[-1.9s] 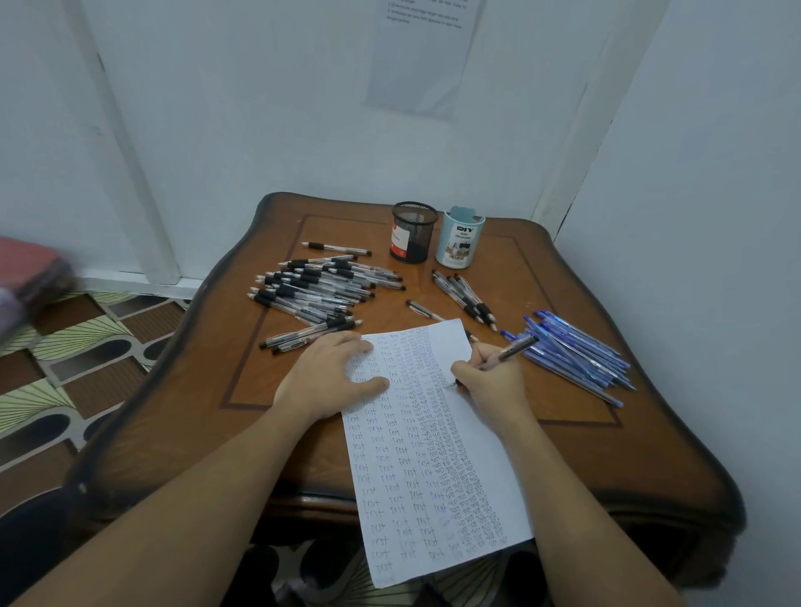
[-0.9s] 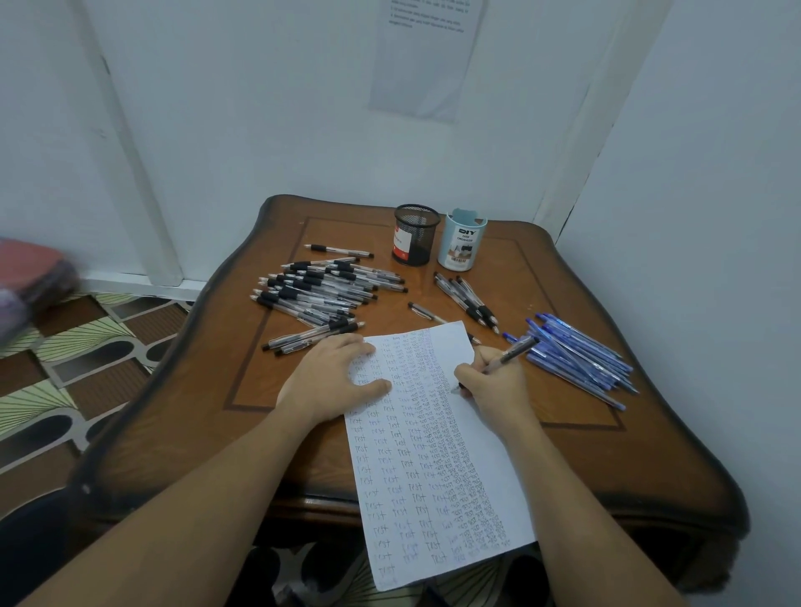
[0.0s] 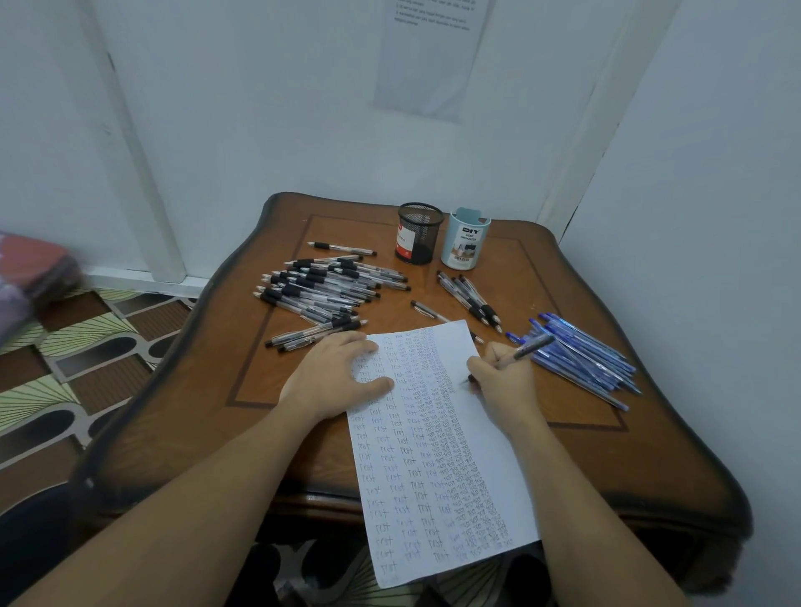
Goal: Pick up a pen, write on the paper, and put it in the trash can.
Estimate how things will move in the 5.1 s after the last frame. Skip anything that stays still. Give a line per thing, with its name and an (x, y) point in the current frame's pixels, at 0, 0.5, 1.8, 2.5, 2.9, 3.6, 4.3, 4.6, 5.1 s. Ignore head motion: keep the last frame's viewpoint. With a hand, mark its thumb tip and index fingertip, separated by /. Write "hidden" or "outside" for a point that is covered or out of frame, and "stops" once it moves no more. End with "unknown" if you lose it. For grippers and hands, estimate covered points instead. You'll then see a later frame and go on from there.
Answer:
clear pen with black grip: (443, 319) (443, 319) (445, 315) (438, 298) (443, 302) (452, 307) stops
clear pen with black grip: (383, 282) (383, 282) (383, 282) (383, 282) (385, 283) (478, 328) (492, 342) (508, 366) (501, 364)
right hand: (470, 365)/(485, 370) (493, 329)/(474, 347) (454, 319)/(448, 318) (441, 295)/(432, 288) (399, 284)/(398, 281) (492, 283)/(485, 268) (497, 315)/(456, 337) (444, 367)/(463, 375) (454, 376)/(477, 384)

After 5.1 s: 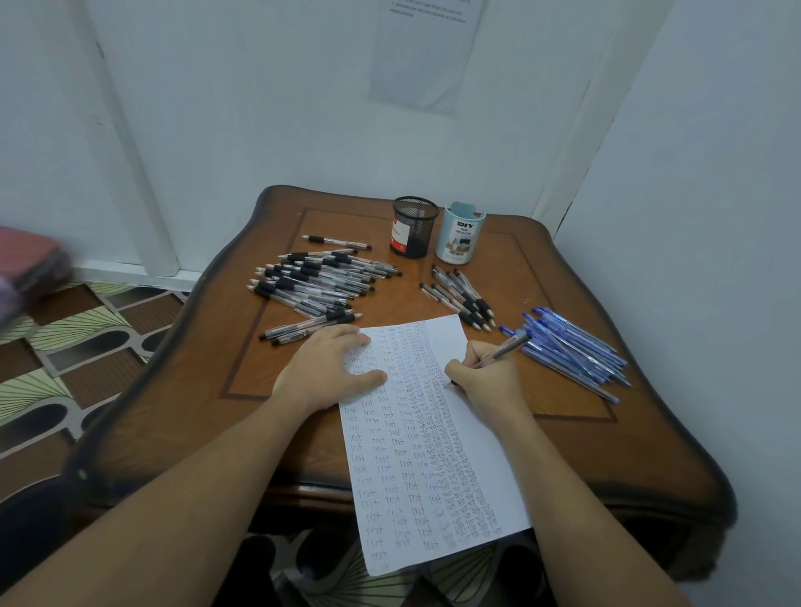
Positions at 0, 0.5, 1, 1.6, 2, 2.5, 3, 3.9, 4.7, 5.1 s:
clear pen with black grip: (493, 357) (497, 357) (496, 357) (495, 356) (502, 357) (469, 291) (460, 282) hidden hidden hidden
clear pen with black grip: (303, 325) (303, 325) (303, 325) (303, 325) (303, 325) (303, 325) (303, 325) (381, 268) (484, 282) (460, 317)
right hand: (447, 369)/(470, 376) (452, 368)/(475, 374) (452, 368)/(474, 375) (453, 368)/(475, 373) (507, 317)/(479, 337) (466, 303)/(469, 307) (457, 289)/(458, 289) (415, 268)/(412, 267) (455, 279)/(436, 300) (445, 299)/(447, 283)

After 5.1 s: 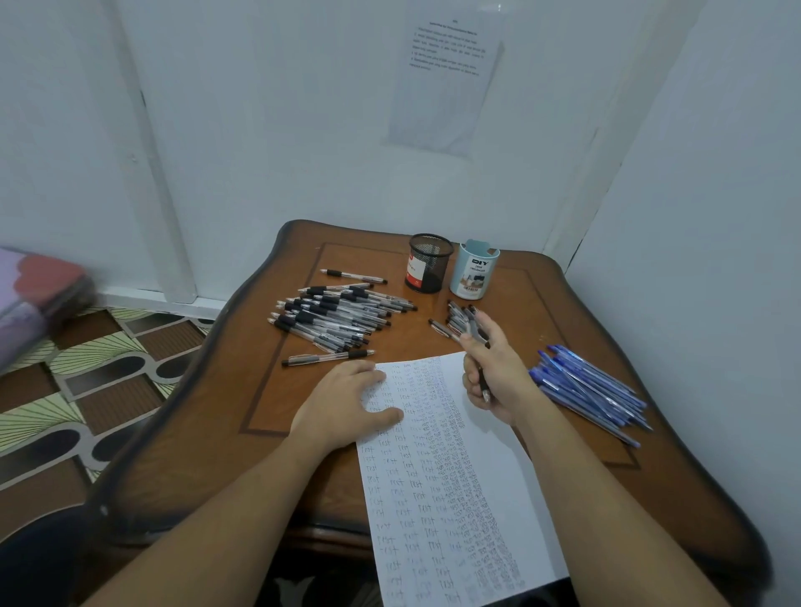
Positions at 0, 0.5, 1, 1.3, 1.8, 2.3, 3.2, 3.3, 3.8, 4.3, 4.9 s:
clear pen with black grip: (478, 357) (515, 376) (513, 396) (514, 400) (513, 397) (512, 397) (511, 395) (511, 395) (510, 395) (509, 395) (501, 394)
right hand: (463, 338)/(465, 322) (489, 365)/(478, 381) (462, 398)/(470, 401) (465, 414)/(487, 419) (466, 413)/(487, 418) (468, 410)/(489, 417) (465, 408)/(491, 418) (466, 409)/(490, 418) (466, 407)/(491, 417) (467, 407)/(491, 416) (499, 360)/(474, 367)

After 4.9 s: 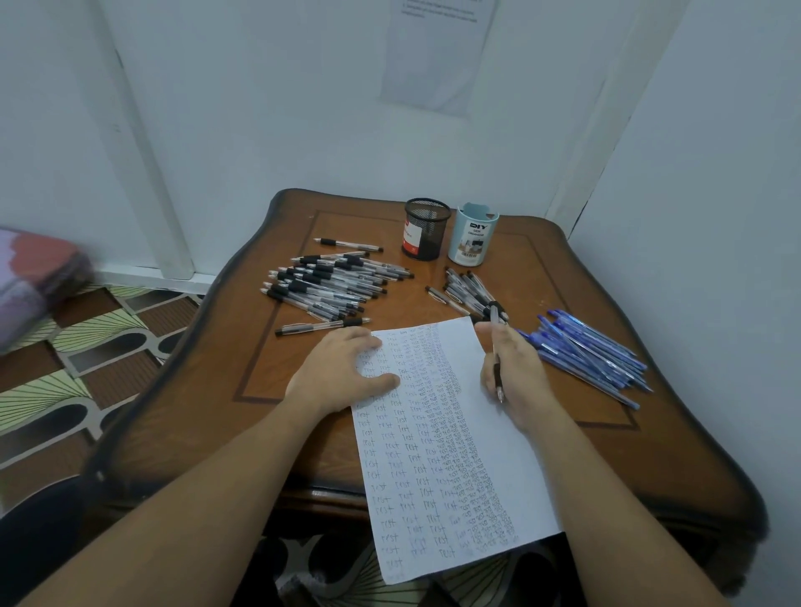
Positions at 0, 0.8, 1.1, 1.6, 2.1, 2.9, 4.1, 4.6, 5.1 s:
clear pen with black grip: (497, 357) (463, 362) (452, 361) (267, 359) outside hidden hidden hidden hidden
clear pen with black grip: (323, 327) (323, 327) (323, 327) (323, 327) (323, 327) (323, 327) (367, 285) (514, 339) (527, 349)
left hand: (399, 373)/(382, 335) (399, 370)/(383, 334) (394, 353)/(382, 320) (193, 377)/(183, 333) outside (21, 428)/(13, 383) (365, 389)/(350, 348) (368, 392)/(352, 351) (368, 398)/(353, 353)
right hand: (496, 323)/(471, 331) (449, 348)/(451, 360) (438, 350)/(443, 357) (240, 356)/(250, 352) outside (53, 372)/(58, 379) (390, 302)/(374, 282) (529, 289)/(511, 354) (539, 314)/(484, 337)

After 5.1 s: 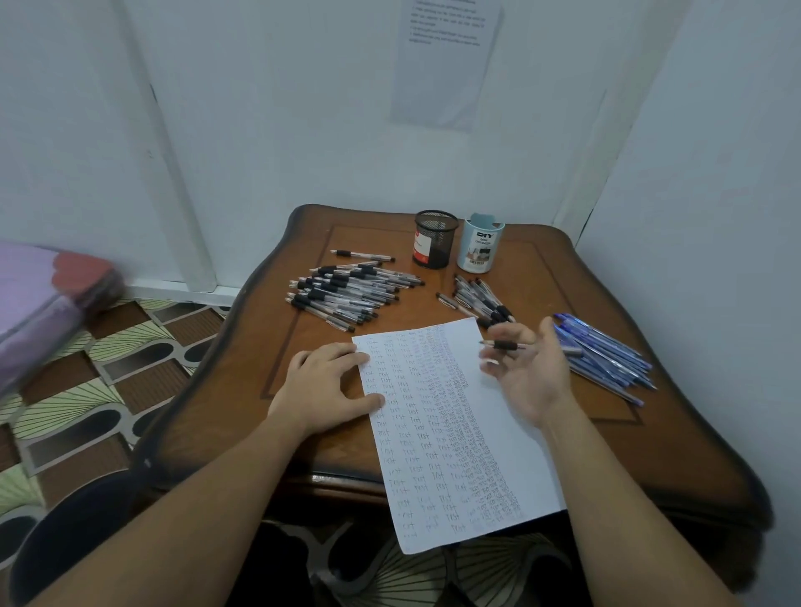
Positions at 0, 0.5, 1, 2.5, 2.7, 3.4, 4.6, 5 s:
sheet of paper with handwriting: (451, 433) (451, 433) (451, 433) (451, 433) (451, 433) (451, 433) (411, 424) (401, 427)
clear pen with black grip: (531, 348) (510, 361) (511, 358) (510, 357) (511, 356) (559, 351) (484, 291) (480, 287)
left hand: (383, 394)/(368, 354) (384, 394)/(368, 353) (383, 393)/(369, 353) (383, 392)/(368, 354) (382, 393)/(368, 353) (384, 393)/(369, 352) (373, 380)/(359, 337) (366, 381)/(350, 336)
right hand: (541, 314)/(490, 337) (458, 366)/(476, 369) (469, 371)/(494, 374) (470, 371)/(491, 374) (471, 370)/(492, 374) (518, 332)/(519, 351) (474, 307)/(474, 310) (478, 305)/(475, 297)

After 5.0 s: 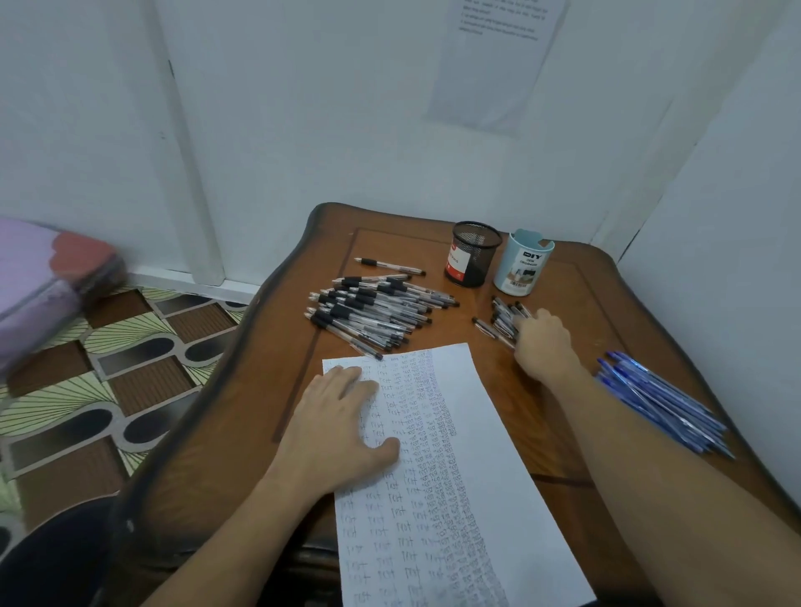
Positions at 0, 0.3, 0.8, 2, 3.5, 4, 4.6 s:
clear pen with black grip: hidden hidden (403, 302) (511, 371) (513, 394) stops
right hand: (523, 337)/(517, 326) (432, 326)/(426, 319) (418, 305)/(411, 305) (512, 345)/(479, 364) (462, 404)/(488, 417) (464, 403)/(493, 416) (470, 397)/(493, 411)

